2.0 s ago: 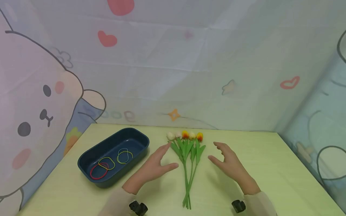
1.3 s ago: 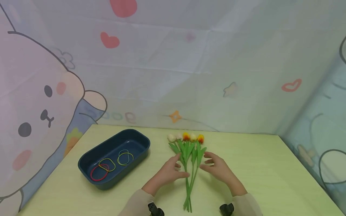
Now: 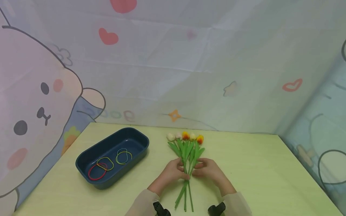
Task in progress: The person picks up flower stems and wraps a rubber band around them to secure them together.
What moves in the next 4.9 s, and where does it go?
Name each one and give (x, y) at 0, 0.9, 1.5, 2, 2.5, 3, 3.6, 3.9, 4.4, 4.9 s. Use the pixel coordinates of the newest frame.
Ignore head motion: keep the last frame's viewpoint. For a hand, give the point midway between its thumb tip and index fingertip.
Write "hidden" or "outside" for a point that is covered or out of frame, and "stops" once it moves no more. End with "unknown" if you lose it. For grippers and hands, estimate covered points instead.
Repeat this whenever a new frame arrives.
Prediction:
bunch of artificial tulips: (188, 165) (187, 165) (186, 166) (186, 166) (186, 166) (186, 162) (187, 156) (188, 155) (192, 157) (193, 159)
right hand: (193, 162) (189, 161) (189, 161) (189, 162) (189, 161) (188, 159) (188, 154) (187, 155) (187, 160) (187, 162)

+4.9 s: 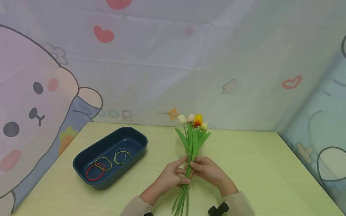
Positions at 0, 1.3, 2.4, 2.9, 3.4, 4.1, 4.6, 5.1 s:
bunch of artificial tulips: (191, 158) (198, 151) (198, 149) (200, 149) (201, 150) (203, 148) (205, 147) (207, 146)
left hand: (186, 163) (190, 176) (186, 174) (186, 175) (184, 176) (171, 164) (135, 141) (123, 149)
right hand: (185, 161) (189, 155) (187, 154) (188, 157) (188, 157) (190, 155) (193, 153) (194, 152)

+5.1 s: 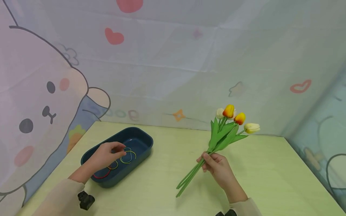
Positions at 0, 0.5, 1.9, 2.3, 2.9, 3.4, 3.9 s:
yellow rubber band: (110, 163) (110, 163) hidden hidden (115, 159) (113, 158) (115, 154)
left hand: (129, 149) (122, 157) (120, 162) (121, 163) (120, 156) (118, 153) (120, 150)

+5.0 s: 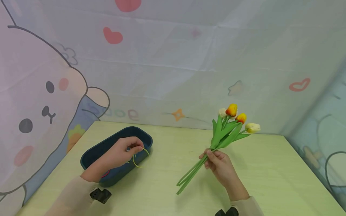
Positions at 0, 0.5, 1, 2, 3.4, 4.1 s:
bunch of artificial tulips: (215, 146) (217, 145) (218, 144) (220, 144) (214, 146) (207, 150)
yellow rubber band: (141, 158) (155, 168) (164, 173) (171, 179) (175, 175) (177, 168)
left hand: (144, 147) (158, 157) (166, 163) (173, 167) (181, 162) (184, 157)

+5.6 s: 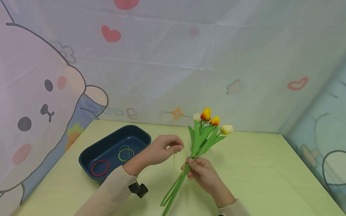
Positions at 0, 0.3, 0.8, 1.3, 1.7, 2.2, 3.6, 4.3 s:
bunch of artificial tulips: (195, 154) (195, 154) (201, 152) (208, 148) (213, 145) (220, 143) (214, 145) (206, 148)
yellow rubber band: (178, 159) (179, 158) (178, 159) (184, 162) (187, 162) (195, 164) (195, 162) (186, 165)
left hand: (181, 146) (176, 143) (168, 146) (171, 154) (177, 160) (190, 171) (190, 166) (175, 152)
right hand: (185, 159) (186, 160) (193, 159) (198, 153) (201, 149) (205, 144) (198, 148) (194, 156)

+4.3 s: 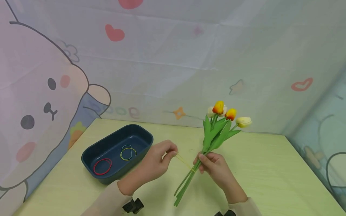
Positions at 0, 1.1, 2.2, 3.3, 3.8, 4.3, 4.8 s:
bunch of artificial tulips: (207, 148) (217, 144) (225, 145) (213, 145) (209, 148) (211, 147) (216, 146)
yellow rubber band: (188, 165) (201, 159) (202, 162) (193, 167) (197, 173) (201, 171) (203, 163)
left hand: (176, 151) (189, 157) (202, 174) (183, 163) (178, 163) (182, 169) (188, 169)
right hand: (195, 156) (210, 146) (207, 144) (198, 152) (200, 156) (204, 152) (209, 146)

